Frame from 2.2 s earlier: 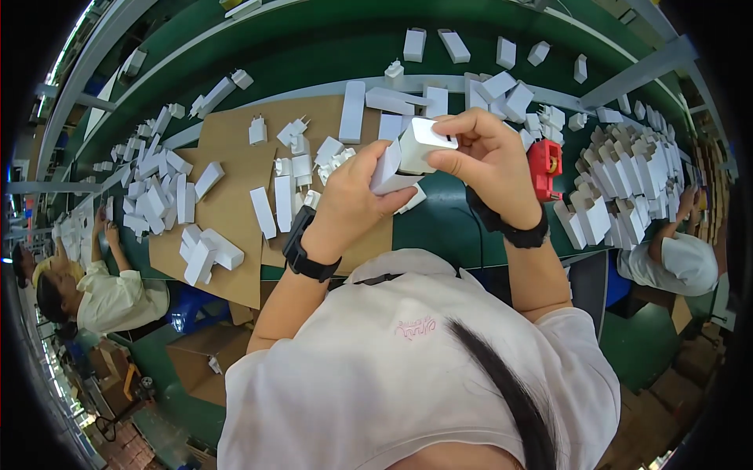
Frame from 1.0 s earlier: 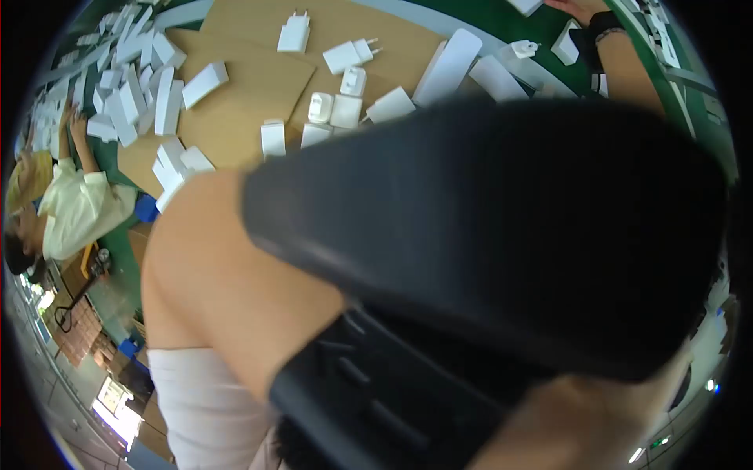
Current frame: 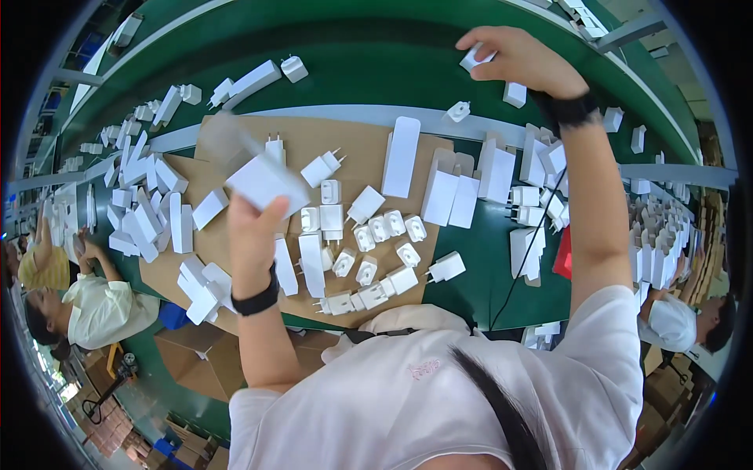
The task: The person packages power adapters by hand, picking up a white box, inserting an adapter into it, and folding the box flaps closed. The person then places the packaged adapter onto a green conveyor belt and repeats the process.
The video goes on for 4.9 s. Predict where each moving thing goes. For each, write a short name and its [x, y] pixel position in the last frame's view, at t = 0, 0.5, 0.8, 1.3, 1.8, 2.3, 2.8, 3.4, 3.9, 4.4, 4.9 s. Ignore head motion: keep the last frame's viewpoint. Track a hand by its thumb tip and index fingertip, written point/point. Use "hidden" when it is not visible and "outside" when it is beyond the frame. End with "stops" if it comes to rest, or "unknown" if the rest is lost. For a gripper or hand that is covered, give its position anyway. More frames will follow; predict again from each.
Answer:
white carton box: [476, 56] [545, 77] stops
white carton box: [261, 182] [335, 179] [389, 160] [410, 115] [478, 71] stops
white power adapter: [459, 112] [466, 90] [471, 154] [416, 133] hidden hidden hidden hidden hidden hidden hidden
white carton box: [401, 156] [401, 156] [401, 156] [401, 156] [401, 156] [393, 156] [450, 184] [459, 162] [487, 154] [508, 167] [508, 167]
white carton box: [464, 200] [464, 200] [464, 200] [464, 200] [464, 200] [464, 200] [464, 200] [473, 193] [502, 172] [529, 192] [529, 192]
white carton box: [497, 172] [497, 172] [497, 172] [497, 172] [497, 172] [497, 172] [497, 172] [495, 165] [517, 160] [535, 181] [535, 181]
left hand: [286, 200]/[269, 171] [325, 207]/[309, 173] [387, 205]/[376, 157] [407, 185]/[390, 134] [220, 289]/[197, 282] [336, 214]/[306, 184] [465, 207]/[444, 188] [447, 210]/[461, 155] [478, 187]/[491, 130] [479, 204]/[470, 145] [116, 449]/[115, 435]
right hand: [483, 72]/[467, 44] [463, 105]/[462, 82] [473, 184]/[477, 136] [447, 154]/[439, 73] [454, 53]/[467, 36] [433, 143]/[430, 142] [537, 165]/[536, 145] [484, 179]/[506, 147] [504, 170]/[528, 146] [528, 216]/[542, 192] [624, 261]/[634, 234]

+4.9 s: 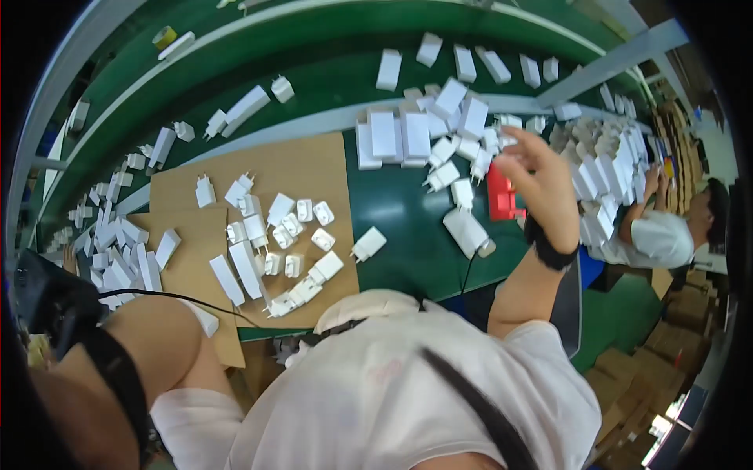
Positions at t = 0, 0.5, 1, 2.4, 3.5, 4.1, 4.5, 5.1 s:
white carton box: [467, 233] [467, 233] [430, 247] [291, 194] [336, 192] [348, 158] stops
white power adapter: hidden hidden hidden [319, 168] [340, 178] hidden hidden hidden
white carton box: [246, 108] [246, 108] [246, 108] [246, 108] [246, 108] [246, 108] [266, 96] [199, 150]
white power adapter: [215, 123] [215, 123] [215, 123] [215, 123] [215, 123] [215, 123] [215, 123] [296, 106]
left hand: [79, 385]/[81, 372] [127, 411]/[119, 385] [378, 281]/[381, 241] [299, 215]/[270, 195] [341, 198]/[334, 198] [343, 156]/[336, 160] [304, 123]/[308, 127] [239, 161]/[223, 160]
right hand: [510, 157]/[512, 129] [577, 231]/[584, 196] [445, 266]/[446, 232] [326, 180]/[318, 157] [345, 191]/[340, 151] [341, 79]/[321, 62] [315, 108]/[309, 91] [310, 105]/[306, 91]

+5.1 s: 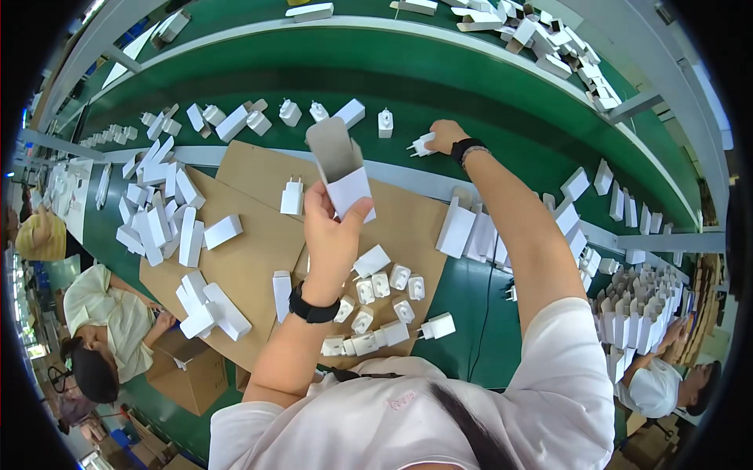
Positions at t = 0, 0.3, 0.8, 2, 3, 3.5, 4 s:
white carton box: [347, 184] [357, 193] [411, 227] [559, 165] stops
white power adapter: [424, 145] [421, 134] [441, 199] hidden hidden hidden hidden
white carton box: [349, 114] [349, 114] [349, 114] [398, 91] [426, 231] [442, 234] [446, 245]
white power adapter: [385, 122] [385, 122] [385, 122] [385, 122] [505, 202] [506, 208] hidden
left hand: [366, 199]/[340, 180] [373, 206]/[351, 186] [415, 231]/[399, 199] [380, 107]/[375, 82] [401, 227]/[393, 190] [415, 231]/[403, 194] [430, 236]/[423, 200]
right hand: [429, 144]/[429, 126] [436, 142]/[439, 119] [459, 199]/[458, 184] [426, 142]/[430, 108] [508, 206]/[529, 185] [501, 208]/[522, 197] [489, 209]/[497, 175]

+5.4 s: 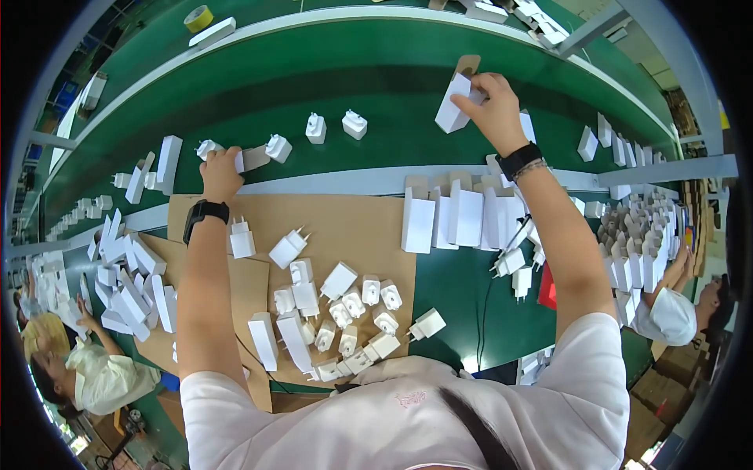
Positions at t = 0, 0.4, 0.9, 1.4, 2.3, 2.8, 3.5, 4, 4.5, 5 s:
white carton box: [455, 103] [494, 132] [508, 136] [508, 136] [508, 136] [508, 136] hidden hidden hidden hidden
white carton box: [242, 161] [201, 143] [265, 207] [360, 234] [463, 143] [511, 131] [511, 131] [511, 131] hidden hidden
white power adapter: [354, 123] [354, 123] [368, 111] [386, 251] hidden hidden hidden hidden hidden hidden
white carton box: [168, 162] [168, 162] [168, 162] [168, 162] [168, 162] [216, 164] [364, 213] [374, 226] [495, 119] [511, 128]
white power adapter: [315, 128] [315, 128] [315, 128] [315, 128] [315, 128] [315, 128] [399, 156] [389, 210] hidden hidden
white carton box: hidden hidden [140, 199] [140, 199] [140, 199] [140, 199] [140, 199] [140, 199] [178, 160] [168, 154]
left hand: [232, 173]/[237, 149] [222, 150]/[188, 135] [309, 212]/[261, 193] [376, 240]/[346, 203] [276, 181]/[255, 144] [219, 171]/[212, 155] [370, 247]/[328, 203] [384, 245]/[339, 194] [176, 169]/[172, 155] [179, 173]/[158, 166]
right hand: [458, 99]/[471, 76] [489, 109]/[499, 92] [387, 125]/[393, 108] [420, 219]/[420, 175] [467, 133]/[476, 95] [399, 83]/[404, 89] [414, 171]/[416, 104] [417, 215]/[411, 159] [499, 108]/[504, 93] [396, 98]/[410, 115]

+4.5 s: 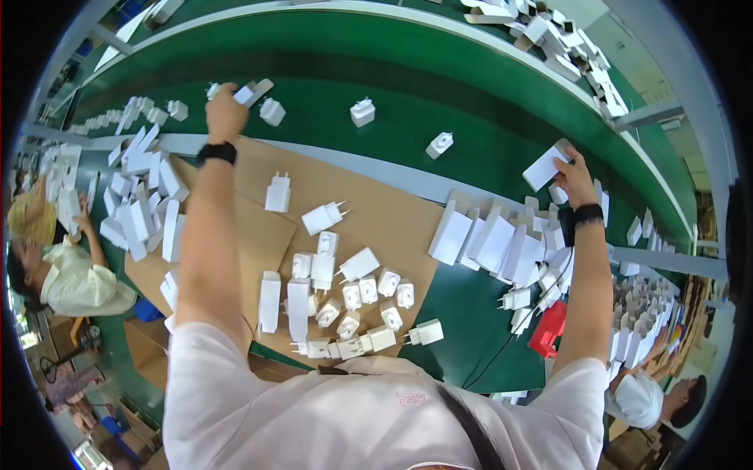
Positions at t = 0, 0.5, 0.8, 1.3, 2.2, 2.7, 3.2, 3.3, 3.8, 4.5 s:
white carton box: [546, 167] [555, 180] [555, 180] [555, 180] hidden hidden hidden hidden hidden hidden
white carton box: [246, 94] [241, 84] [364, 148] [440, 200] [557, 186] [557, 186] [557, 186] [557, 186] [557, 186] hidden
white power adapter: [439, 145] [439, 145] [451, 128] [474, 196] hidden hidden hidden hidden hidden hidden
white carton box: [208, 225] [208, 225] [208, 225] [208, 225] [215, 220] [338, 152] [431, 203] [427, 225] [419, 241] [454, 213]
white power adapter: [362, 112] [362, 112] [362, 112] [362, 112] [362, 112] [421, 123] outside outside [522, 430] hidden
left hand: [238, 103]/[239, 89] [241, 108]/[223, 92] [366, 181]/[341, 139] [439, 234]/[422, 193] [214, 227]/[212, 205] [332, 199]/[299, 162] [429, 248]/[413, 195] [447, 263]/[427, 197] [417, 273]/[434, 208] [438, 260]/[430, 206]
right hand: [552, 158]/[560, 146] [467, 116]/[471, 136] [468, 126]/[463, 101] [479, 213]/[488, 187] [546, 141]/[560, 129] [438, 109]/[439, 102] [503, 180]/[524, 159] [481, 205]/[511, 183] [482, 257]/[520, 220] [454, 257]/[481, 163]

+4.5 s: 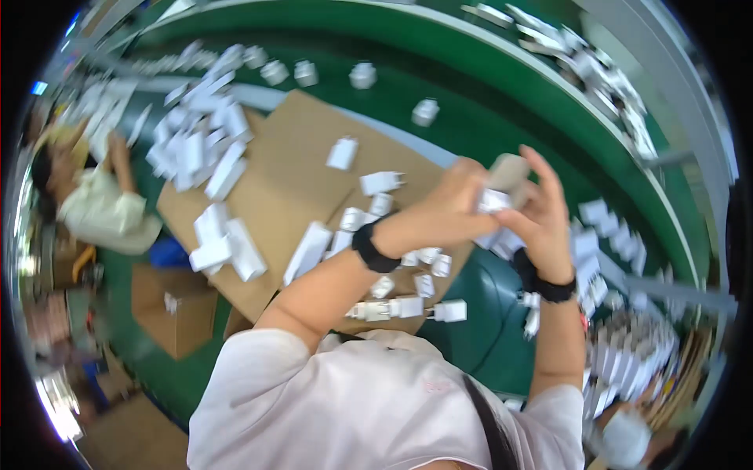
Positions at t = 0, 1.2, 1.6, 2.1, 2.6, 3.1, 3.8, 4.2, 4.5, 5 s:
white carton box: [497, 200] [585, 201] [585, 201] [585, 201] hidden hidden hidden hidden hidden hidden
white carton box: [226, 174] [356, 166] [449, 193] [478, 202] [511, 192] hidden hidden [592, 212] stops
white power adapter: [425, 112] [468, 103] [504, 176] [512, 190] hidden hidden hidden hidden hidden hidden
white carton box: [211, 254] [211, 254] [211, 254] [211, 254] [211, 254] [219, 248] [276, 178] [417, 216] [436, 250] [470, 271]
white power adapter: [362, 75] [362, 75] [362, 75] [362, 75] [362, 75] [362, 75] [418, 82] [512, 268] [529, 311] hidden
left hand: [486, 221]/[487, 175] [374, 175]/[350, 148] [470, 228]/[452, 184] [493, 238]/[473, 191] [458, 190]/[433, 145] [227, 278]/[211, 238] [280, 202]/[283, 160] [402, 231]/[411, 168] [423, 265]/[433, 196] [442, 278]/[450, 214]
right hand: [506, 210]/[531, 145] [473, 115]/[475, 100] [499, 199]/[526, 165] [504, 213]/[516, 190] [518, 187]/[531, 145] [537, 144]/[548, 121] [427, 107]/[433, 90] [521, 244]/[537, 237] [526, 274]/[540, 267] [499, 274]/[510, 255]

